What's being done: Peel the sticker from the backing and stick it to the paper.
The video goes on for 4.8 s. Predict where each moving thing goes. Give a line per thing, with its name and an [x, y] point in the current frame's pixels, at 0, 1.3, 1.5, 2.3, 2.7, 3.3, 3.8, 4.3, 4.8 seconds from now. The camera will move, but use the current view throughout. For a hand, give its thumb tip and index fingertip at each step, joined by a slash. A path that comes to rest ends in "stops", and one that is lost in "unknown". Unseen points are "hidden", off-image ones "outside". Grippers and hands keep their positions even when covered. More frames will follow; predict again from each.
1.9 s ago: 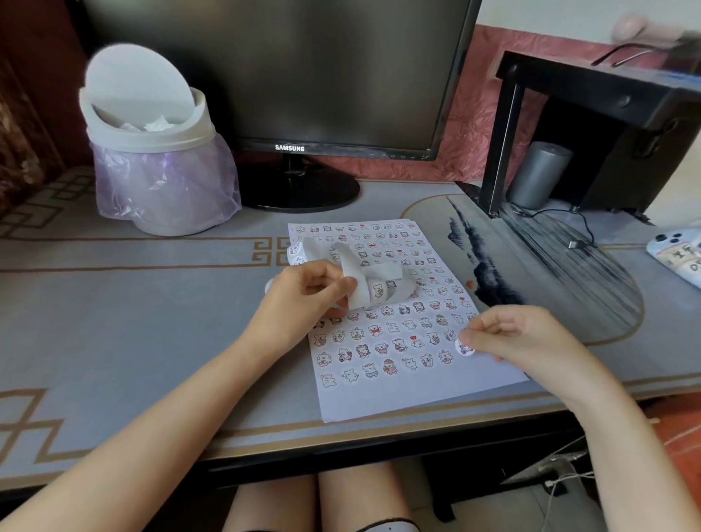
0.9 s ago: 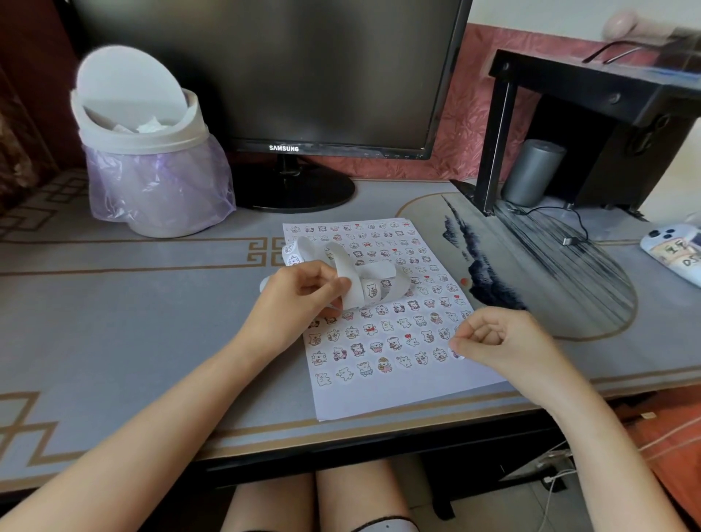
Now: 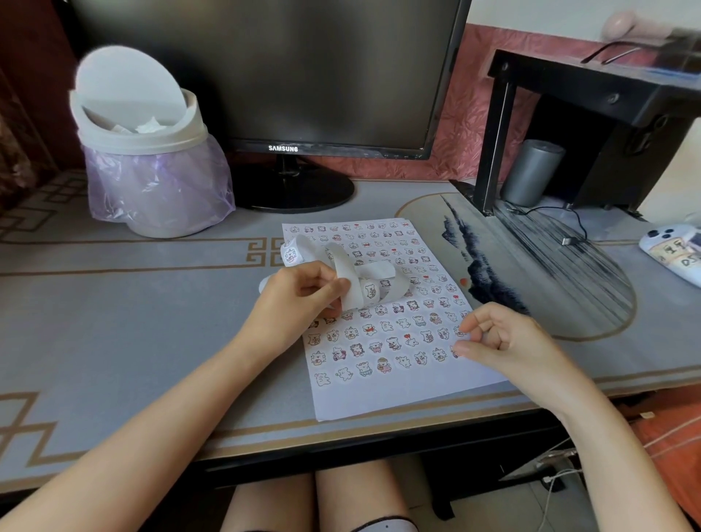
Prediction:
white sticker backing strip: [347, 275] [343, 261] [345, 261] [343, 262] [347, 265] [351, 277] stops
small cartoon sticker: [370, 291] [351, 280] [353, 280] [356, 284] [356, 289] [470, 343] stops
left hand: [345, 280]/[342, 293] [340, 260]/[345, 275] [345, 269]/[346, 280] [348, 274]/[351, 283] [345, 272]/[345, 288] [347, 284]/[346, 295] stops
right hand: [450, 349]/[457, 334] [352, 283]/[363, 268] [354, 284]/[357, 270] [355, 286]/[357, 275] [359, 293]/[362, 289] [465, 333]/[468, 335] [466, 337]/[470, 338] [464, 340]/[469, 339] [468, 341]/[478, 325]

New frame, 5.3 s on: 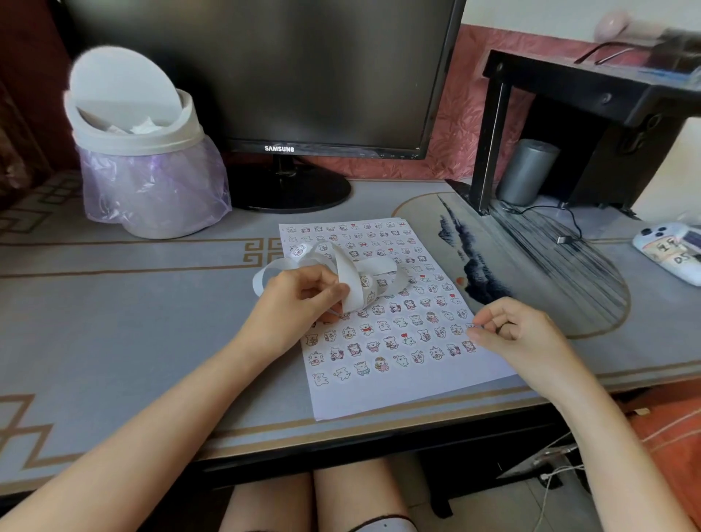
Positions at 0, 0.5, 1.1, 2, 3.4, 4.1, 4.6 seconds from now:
white sticker backing strip: [348, 277] [348, 276] [341, 265] [343, 267] [345, 263] [346, 273] [351, 278]
small cartoon sticker: hidden hidden [348, 287] [353, 280] [354, 286] [375, 279] [478, 330]
left hand: [344, 285]/[342, 297] [344, 283]/[342, 295] [330, 257]/[334, 275] [346, 274]/[351, 283] [346, 274]/[348, 290] [342, 275]/[341, 295] [344, 284]/[343, 300]
right hand: [464, 332]/[471, 325] [468, 332]/[468, 321] [353, 287]/[357, 274] [355, 282]/[353, 270] [356, 286]/[356, 279] [377, 283]/[383, 283] [474, 324]/[476, 326]

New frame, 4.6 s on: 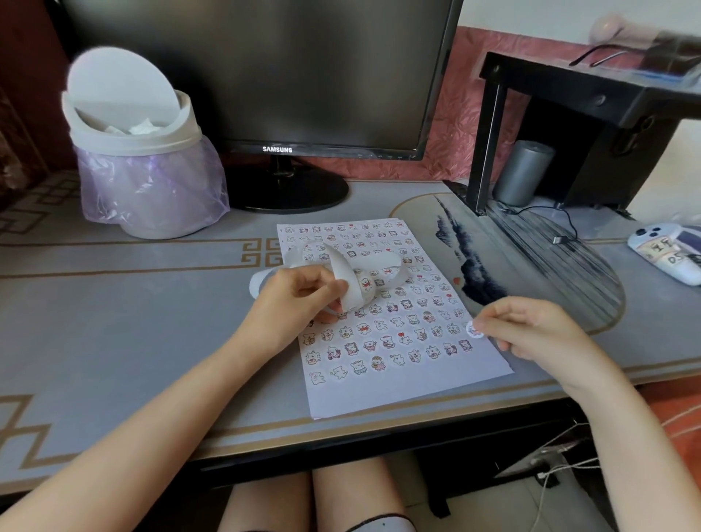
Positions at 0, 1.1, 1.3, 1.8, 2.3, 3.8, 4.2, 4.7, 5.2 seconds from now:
white sticker backing strip: [348, 277] [348, 279] [348, 280] [348, 280] [347, 280] [337, 262] stops
small cartoon sticker: [474, 329] [482, 341] stops
left hand: [342, 284]/[341, 300] [342, 287]/[341, 302] [342, 287]/[341, 304] [342, 287]/[339, 306] [342, 287]/[340, 306] [341, 271]/[341, 283] stops
right hand: [471, 323]/[473, 325] [471, 339]/[478, 336] [470, 342]/[478, 339] [468, 332]/[482, 327] [476, 345]/[485, 332] [349, 280]/[349, 267] [349, 280]/[350, 270] [349, 282]/[349, 273] [349, 284]/[350, 281]

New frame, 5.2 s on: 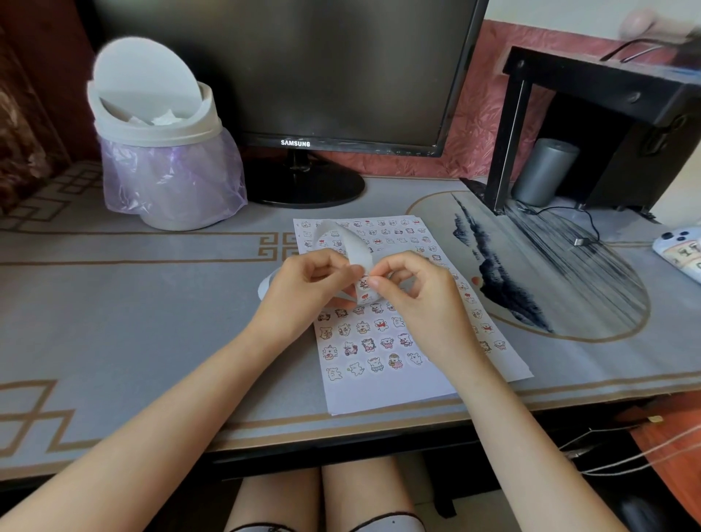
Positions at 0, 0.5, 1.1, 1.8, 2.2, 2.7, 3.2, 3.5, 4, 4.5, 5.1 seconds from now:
white sticker backing strip: [358, 258] [357, 270] [358, 275] [358, 275] [358, 274] [349, 258] [348, 253] [352, 251] [355, 255] stops
small cartoon sticker: [366, 283] [342, 375] [339, 397] stops
cartoon sticker with red heart: hidden hidden hidden hidden hidden [355, 289] [353, 273] [357, 268] [361, 269] [362, 272] [361, 282]
left hand: [362, 269]/[359, 283] [356, 271]/[353, 284] [356, 277]/[351, 290] [356, 278]/[352, 291] [356, 277]/[351, 292] [345, 259]/[344, 275] [338, 243]/[342, 255] [347, 249]/[353, 262] [352, 258]/[355, 268] [354, 262]/[357, 272] [351, 263]/[355, 275]
right hand: [368, 280]/[369, 278] [343, 371]/[345, 367] [336, 387]/[342, 388] [336, 387]/[351, 364] [334, 381]/[347, 367] [359, 299]/[366, 295] [352, 274]/[361, 264] [359, 272]/[367, 263] [364, 268]/[364, 259] [365, 270]/[365, 263] [363, 280]/[364, 279]

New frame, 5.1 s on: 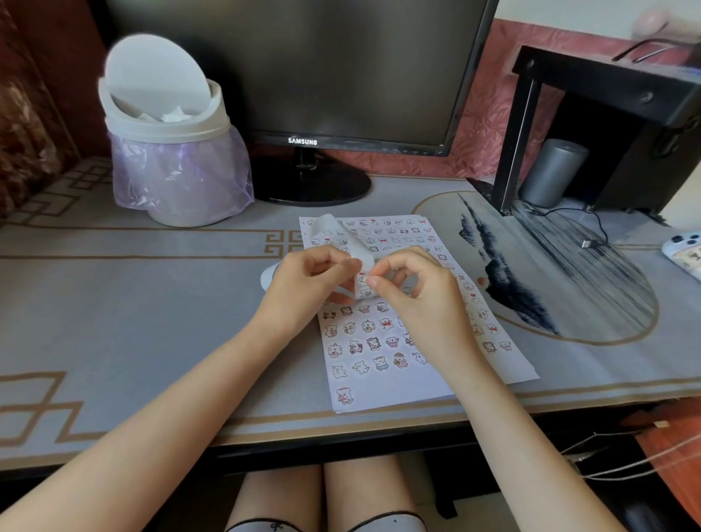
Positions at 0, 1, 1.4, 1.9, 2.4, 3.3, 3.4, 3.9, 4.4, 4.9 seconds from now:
white sticker backing strip: [361, 258] [365, 270] [365, 270] [366, 272] [365, 272] [364, 270] [364, 268] [357, 260] [364, 259] [365, 260]
cartoon sticker with red heart: [367, 281] [368, 389] stops
left hand: [357, 261]/[361, 274] [358, 269]/[358, 282] [357, 270]/[356, 283] [359, 270]/[358, 283] [359, 270]/[358, 284] [356, 265]/[355, 281] [355, 262]/[354, 278] [345, 246]/[352, 261] [361, 261]/[362, 272] [364, 266]/[366, 274]
right hand: [369, 279]/[370, 277] [361, 381]/[370, 382] [363, 382]/[370, 382] [361, 383]/[371, 376] [359, 374]/[374, 360] [366, 376]/[371, 364] [370, 371]/[371, 360] [366, 278]/[373, 270] stops

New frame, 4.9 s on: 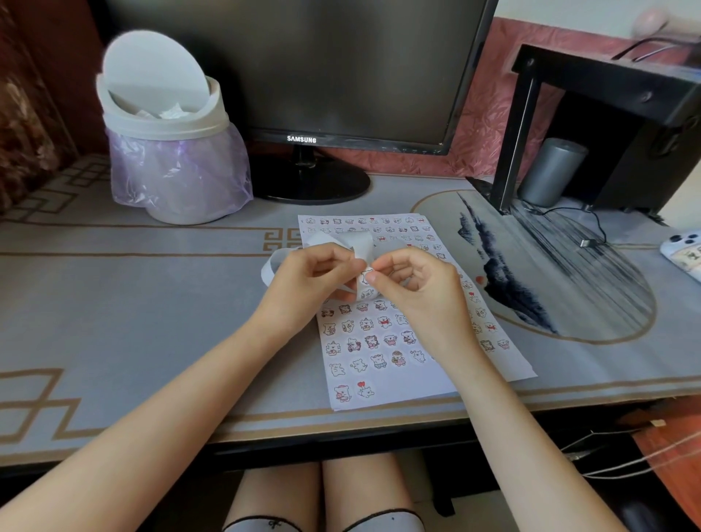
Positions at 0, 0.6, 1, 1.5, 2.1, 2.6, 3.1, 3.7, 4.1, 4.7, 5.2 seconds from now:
small cartoon sticker: [368, 275] [371, 290] [389, 382] stops
left hand: [362, 264]/[365, 272] [358, 263]/[358, 276] [359, 272]/[361, 285] [360, 273]/[362, 286] [361, 273]/[361, 286] [360, 274]/[360, 288] [360, 275]/[359, 288] [357, 270]/[358, 282] [349, 248]/[351, 261] [364, 264]/[364, 272] [365, 266]/[368, 274]
right hand: [366, 274]/[370, 266] [371, 294]/[380, 292] [380, 377]/[388, 375] [380, 377]/[387, 378] [379, 377]/[388, 379] [387, 373]/[391, 360] [386, 365]/[395, 356] [381, 375]/[390, 357] [366, 288]/[371, 282] [373, 276]/[376, 267] [374, 278]/[376, 271]

